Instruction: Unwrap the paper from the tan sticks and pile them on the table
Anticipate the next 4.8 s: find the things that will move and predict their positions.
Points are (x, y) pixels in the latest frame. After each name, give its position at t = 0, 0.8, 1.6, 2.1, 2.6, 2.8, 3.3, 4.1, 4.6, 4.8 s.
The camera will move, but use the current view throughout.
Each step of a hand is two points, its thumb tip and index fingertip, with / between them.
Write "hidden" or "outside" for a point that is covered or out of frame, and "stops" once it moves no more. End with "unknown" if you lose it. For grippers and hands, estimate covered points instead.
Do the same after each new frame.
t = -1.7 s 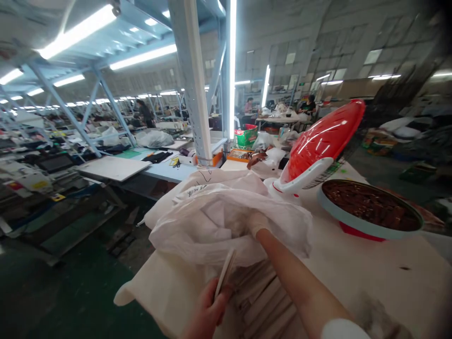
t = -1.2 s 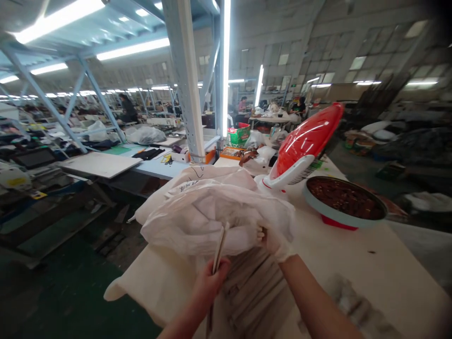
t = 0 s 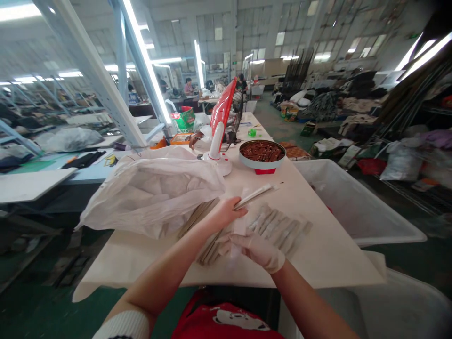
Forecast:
small bunch of tan sticks: (239, 205) (254, 219) (249, 204) (249, 219) (246, 229) (254, 233) (246, 232) (234, 233) (247, 242) (253, 234)
thin white paper strips: (238, 235) (292, 217) (290, 226) (278, 218) (285, 221) (286, 221) (290, 218) (276, 226) (284, 233) (294, 237)
left hand: (247, 211)/(240, 212) (263, 225)/(258, 226) (263, 205)/(258, 209) (258, 217)/(255, 218) (245, 241)/(243, 240) (246, 246)/(245, 245) (242, 245)/(242, 244) (244, 232)/(239, 239) (255, 238)/(250, 245) (260, 229)/(261, 236)
right hand: (229, 234)/(219, 240) (277, 215)/(267, 204) (282, 218)/(277, 212) (268, 215)/(265, 221) (278, 209)/(276, 215) (278, 211)/(276, 214) (277, 216)/(274, 215) (266, 224)/(261, 222) (280, 223)/(273, 229) (287, 227)/(284, 229)

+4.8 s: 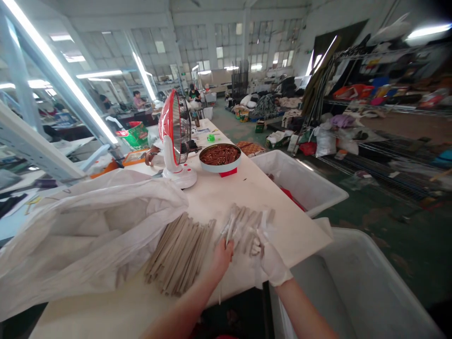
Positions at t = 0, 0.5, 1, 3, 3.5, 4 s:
small bunch of tan sticks: (225, 249) (236, 247) (223, 242) (239, 247) (250, 244) (239, 233)
thin white paper strips: (261, 240) (261, 235) (241, 239) (262, 249) stops
left hand: (232, 241)/(234, 247) (245, 249)/(243, 248) (232, 241)/(229, 246) (238, 248)/(237, 257) (244, 249)/(242, 256) (244, 233)/(244, 241)
right hand: (253, 232)/(251, 234) (253, 225)/(248, 220) (232, 247)/(226, 242) (260, 237)/(252, 238) unknown

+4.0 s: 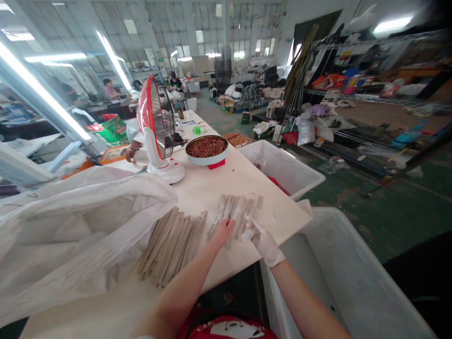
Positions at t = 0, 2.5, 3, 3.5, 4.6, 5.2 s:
thin white paper strips: (249, 232) (245, 206) (236, 209) (228, 212) hidden hidden
tan stick: hidden (211, 227) (204, 228) (197, 228) (138, 254) (44, 299)
left hand: (234, 222)/(234, 229) (207, 232)/(209, 231) unknown
right hand: (252, 219)/(245, 218) (226, 196)/(223, 195) unknown

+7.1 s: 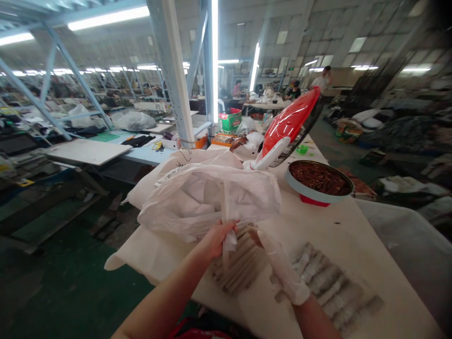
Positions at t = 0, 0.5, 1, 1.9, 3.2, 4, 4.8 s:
tan stick: (223, 224) (290, 281) (387, 292) outside (374, 287) (307, 259) (344, 289)
bunch of white paper strips: (230, 235) (331, 292) outside outside outside (338, 320) outside
left hand: (238, 223)/(237, 225) (307, 283)/(299, 282) (428, 314)/(408, 307) outside (406, 308)/(380, 303) (323, 273)/(313, 273) (370, 313)/(357, 310)
right hand: (255, 234)/(246, 229) (328, 273)/(319, 261) outside/(400, 334) outside outside (323, 317)/(311, 314) (373, 326)/(347, 327)

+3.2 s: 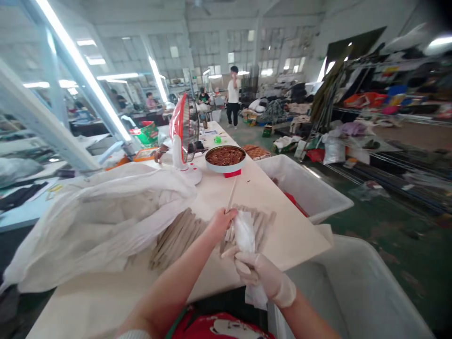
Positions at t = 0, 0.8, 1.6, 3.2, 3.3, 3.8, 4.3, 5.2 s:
tan stick: (227, 209) (194, 215) (209, 219) (223, 253) (223, 246) (218, 252) (227, 254) hidden
bunch of white paper strips: (247, 250) (212, 239) (230, 242) (253, 234) (254, 231) (252, 227) (252, 236) (254, 250)
left hand: (238, 211)/(233, 217) (202, 218)/(199, 222) (220, 223)/(218, 226) (217, 258)/(218, 266) (216, 259)/(215, 266) (214, 262)/(215, 267) (222, 257)/(219, 266) (256, 243)/(254, 240)
right hand: (236, 260)/(226, 260) (202, 243)/(200, 247) (227, 230)/(221, 240) (243, 222)/(246, 235) (243, 223)/(248, 235) (228, 241)/(229, 244) unknown

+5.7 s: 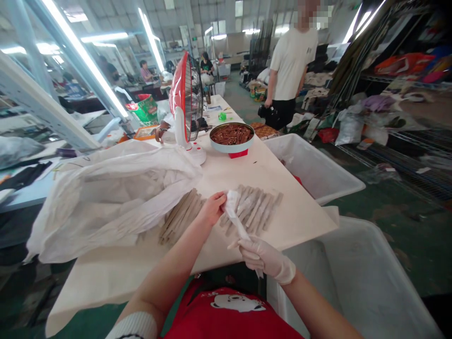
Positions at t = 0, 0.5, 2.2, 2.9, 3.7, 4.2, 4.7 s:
bunch of white paper strips: (237, 218) (252, 215) (270, 206) (352, 195) (346, 221) (296, 244) (306, 238)
handful of tan sticks: hidden hidden (195, 218) (260, 221) (243, 221) (237, 221) hidden
left hand: (230, 195)/(228, 193) (247, 219)/(243, 222) (202, 215)/(201, 215) (276, 229)/(266, 230) unknown

